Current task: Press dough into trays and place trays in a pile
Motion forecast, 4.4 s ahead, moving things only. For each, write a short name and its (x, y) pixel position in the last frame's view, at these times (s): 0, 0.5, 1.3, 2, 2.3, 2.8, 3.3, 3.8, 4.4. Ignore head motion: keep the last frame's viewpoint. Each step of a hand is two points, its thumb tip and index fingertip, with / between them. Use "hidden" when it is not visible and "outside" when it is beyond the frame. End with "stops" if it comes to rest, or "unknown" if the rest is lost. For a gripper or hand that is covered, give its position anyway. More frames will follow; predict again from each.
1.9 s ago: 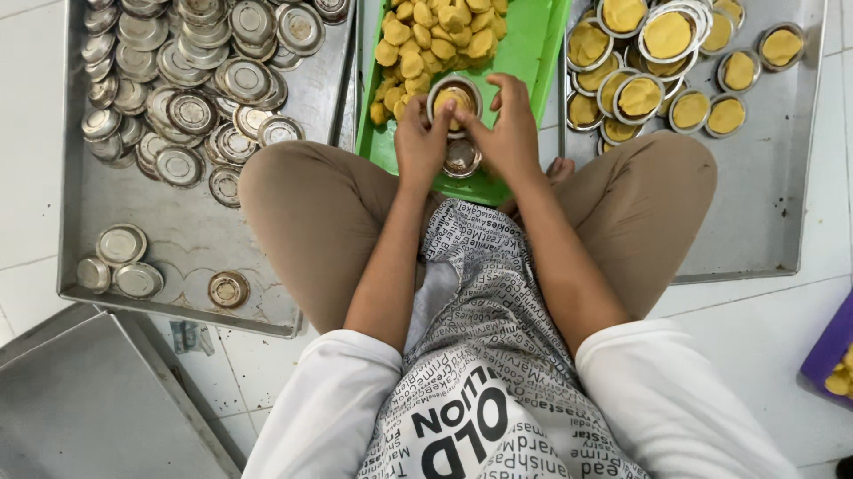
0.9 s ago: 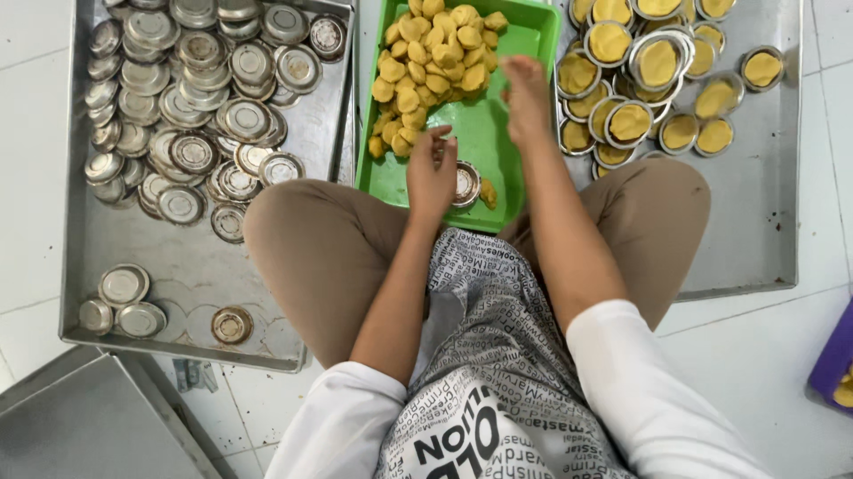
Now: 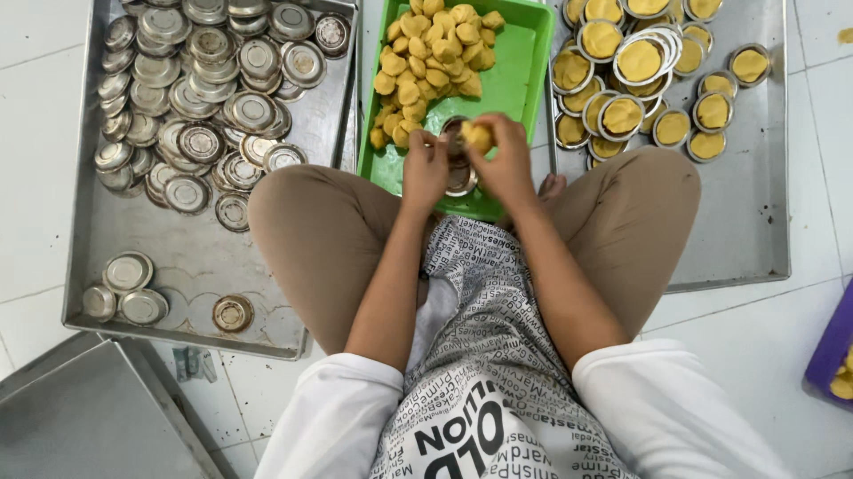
small round metal mold: (453, 140) (464, 149) (455, 154) (468, 152) (590, 79) hidden hidden hidden hidden
small round metal mold: hidden hidden hidden hidden (447, 143) (458, 141) (471, 151) (654, 48) hidden
yellow dough piece: (476, 136) (464, 148) (454, 153) (468, 152) (589, 79) hidden hidden hidden hidden
yellow dough piece: hidden hidden hidden hidden (556, 130) (459, 142) (471, 151) (654, 48) hidden
left hand: (442, 136)/(440, 144) (454, 132)/(454, 121) (443, 133)/(437, 130) (462, 142)/(454, 136) (439, 130)/(429, 114) (456, 139)/(442, 129) (470, 141)/(470, 116) (425, 119)/(423, 106) (441, 127)/(437, 112)
right hand: (466, 152)/(474, 124) (464, 138)/(459, 136) (463, 139)/(460, 154) (473, 138)/(477, 148) (600, 101)/(578, 99) (457, 145)/(483, 106) (475, 135)/(471, 138) (493, 58)/(497, 58) (452, 82)/(456, 68)

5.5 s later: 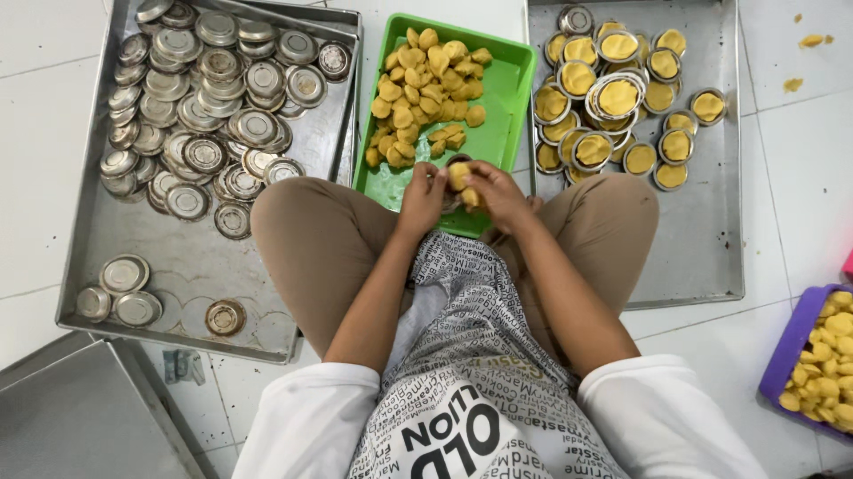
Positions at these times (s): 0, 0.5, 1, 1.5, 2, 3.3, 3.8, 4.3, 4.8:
small round metal mold: hidden hidden hidden (443, 194) (446, 158) hidden hidden hidden hidden
small round metal mold: hidden hidden hidden hidden (446, 191) (441, 192) (445, 156) (451, 164) hidden
yellow dough piece: hidden hidden hidden (509, 146) (453, 161) hidden hidden hidden hidden
yellow dough piece: hidden hidden hidden hidden hidden (508, 132) (446, 158) (451, 164) hidden
left hand: (447, 171)/(442, 177) (464, 173)/(451, 152) (458, 176)/(454, 153) (430, 184)/(431, 175) (434, 159)/(431, 166) (428, 181)/(426, 173) (444, 160)/(433, 158) (448, 158)/(451, 142) (412, 140)/(427, 137)
right hand: (466, 178)/(466, 168) (462, 173)/(455, 172) (461, 166)/(450, 178) (507, 142)/(524, 136) (445, 170)/(453, 149) (505, 136)/(523, 124) (443, 168)/(455, 141) (459, 150)/(457, 169) (476, 101)/(487, 94)

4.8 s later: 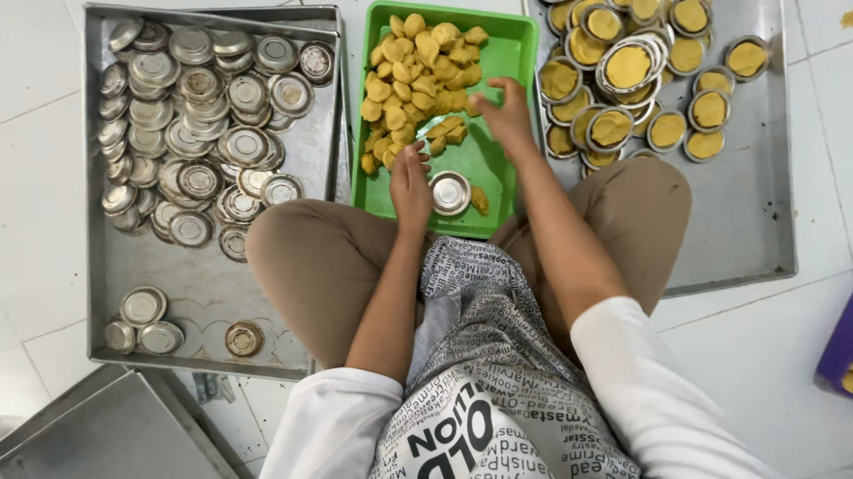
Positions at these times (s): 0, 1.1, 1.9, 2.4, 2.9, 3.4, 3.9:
small round metal mold: (449, 193) (450, 163) (420, 148) (454, 165) (610, 60) hidden hidden
small round metal mold: hidden (449, 203) (449, 203) (449, 203) (452, 194) (449, 180) (453, 171)
handful of yellow dough pieces: (449, 130) (490, 149) (480, 151) (474, 196) (564, 111) (482, 151) (475, 190)
left hand: (408, 152)/(425, 144) (437, 164)/(431, 167) (421, 149)/(418, 146) (463, 161)/(446, 138) (440, 175)/(444, 163) (435, 172)/(425, 175) (451, 156)/(453, 150)
right hand: (475, 94)/(488, 83) (485, 144)/(492, 124) (479, 139)/(483, 123) (455, 151)/(454, 165) (601, 83)/(576, 90) (479, 146)/(485, 121) (454, 148)/(456, 164)

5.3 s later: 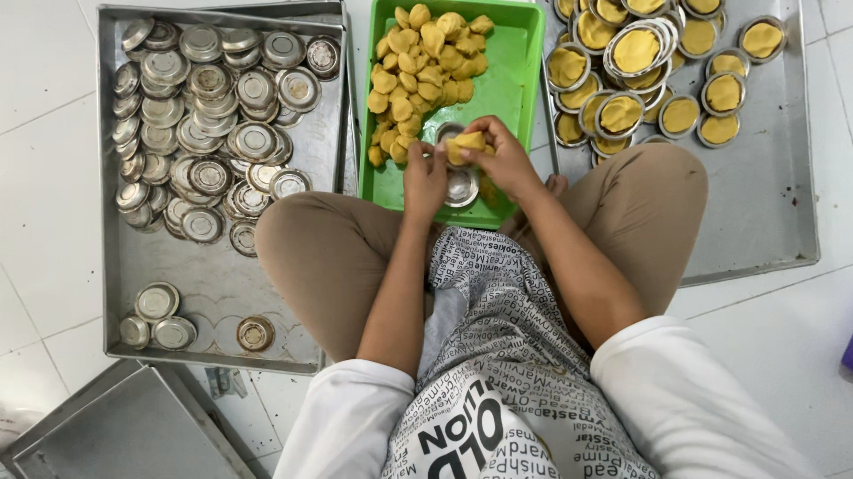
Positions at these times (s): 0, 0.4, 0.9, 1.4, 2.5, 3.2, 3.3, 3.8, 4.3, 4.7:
small round metal mold: (452, 145) (452, 148) (477, 142) hidden hidden hidden hidden hidden hidden hidden
small round metal mold: (458, 188) (458, 188) (458, 188) (457, 185) (476, 144) hidden hidden hidden hidden hidden
small round metal mold: hidden hidden hidden hidden (462, 190) (454, 178) (454, 178) (451, 164) (459, 151) (517, 95)
handful of yellow dough pieces: (468, 146) (482, 169) (502, 166) (507, 124) hidden (483, 138) (476, 145) (475, 138) (459, 148) (516, 95)
left hand: (444, 148)/(440, 153) (450, 150)/(443, 137) (445, 148)/(460, 157) (442, 176)/(435, 171) (455, 146)/(464, 142) (437, 173)/(430, 172) (436, 172)/(429, 168) (444, 160)/(436, 163) (460, 145)/(451, 119) (457, 142)/(453, 120)
right hand: (460, 153)/(467, 127) (466, 139)/(461, 143) (482, 134)/(480, 140) (506, 121)/(517, 103) (486, 139)/(481, 135) (477, 147)/(486, 132) (473, 148)/(481, 137) (474, 142)/(482, 130) (461, 145)/(462, 147) (529, 92)/(517, 96)

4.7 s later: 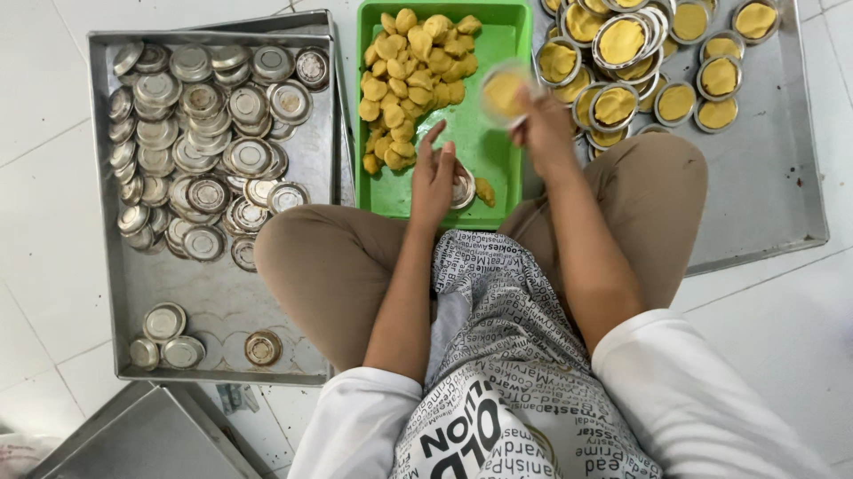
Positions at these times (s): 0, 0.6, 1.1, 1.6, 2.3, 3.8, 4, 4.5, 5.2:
small round metal mold: (457, 188) (457, 188) (457, 188) (450, 182) (441, 148) hidden hidden hidden hidden
small round metal mold: hidden hidden hidden hidden (451, 195) (445, 149) (452, 157) (520, 77) hidden
small round metal mold: hidden hidden hidden hidden hidden (454, 194) (454, 194) (454, 194) (448, 147)
handful of yellow dough pieces: (450, 93) (455, 78) (444, 104) (458, 112) (466, 179) (482, 142) (495, 139) (531, 133) (467, 150)
left hand: (449, 145)/(444, 124) (410, 138)/(408, 129) (429, 153)/(422, 143) (433, 174)/(427, 167) (426, 143)/(431, 133) (435, 148)/(425, 144) (433, 141)/(437, 133) (452, 151)/(462, 149) (445, 151)/(429, 151)
right hand: (520, 90)/(508, 95) (447, 56)/(476, 39) (439, 89)/(460, 67) (454, 104)/(462, 92) (440, 141)/(448, 147) (451, 155)/(476, 135) (443, 148)/(449, 149) (544, 85)/(538, 99) (445, 158)/(450, 137)

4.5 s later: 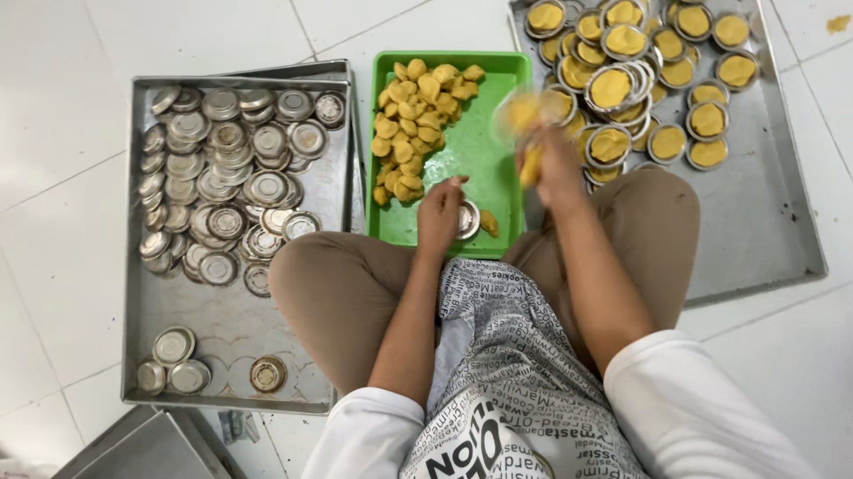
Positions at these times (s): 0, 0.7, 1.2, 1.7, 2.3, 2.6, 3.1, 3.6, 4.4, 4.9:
small round metal mold: (461, 220) (455, 179) (455, 181) hidden hidden hidden hidden hidden hidden hidden
small round metal mold: hidden (461, 221) (461, 221) (458, 219) (449, 182) (459, 181) (620, 64) hidden hidden hidden
handful of yellow dough pieces: (530, 165) (471, 181) (484, 207) (535, 141) (450, 184) (459, 180) (619, 65) hidden hidden hidden
left hand: (458, 182)/(468, 180) (452, 182)/(437, 182) (459, 179)/(448, 159) (439, 212)/(447, 201) (449, 181)/(439, 177) (467, 181)/(448, 161) (455, 175)/(458, 169) (464, 191)/(463, 186) (474, 199)/(471, 192) (468, 206)/(465, 198)
right hand: (542, 123)/(536, 135) (452, 189)/(457, 170) (467, 166)/(460, 188) (529, 150)/(541, 131) (451, 187)/(468, 158) (468, 166)/(470, 181) (602, 98)/(590, 98) (612, 120)/(587, 62) (703, 287)/(718, 302) (661, 302)/(648, 311)

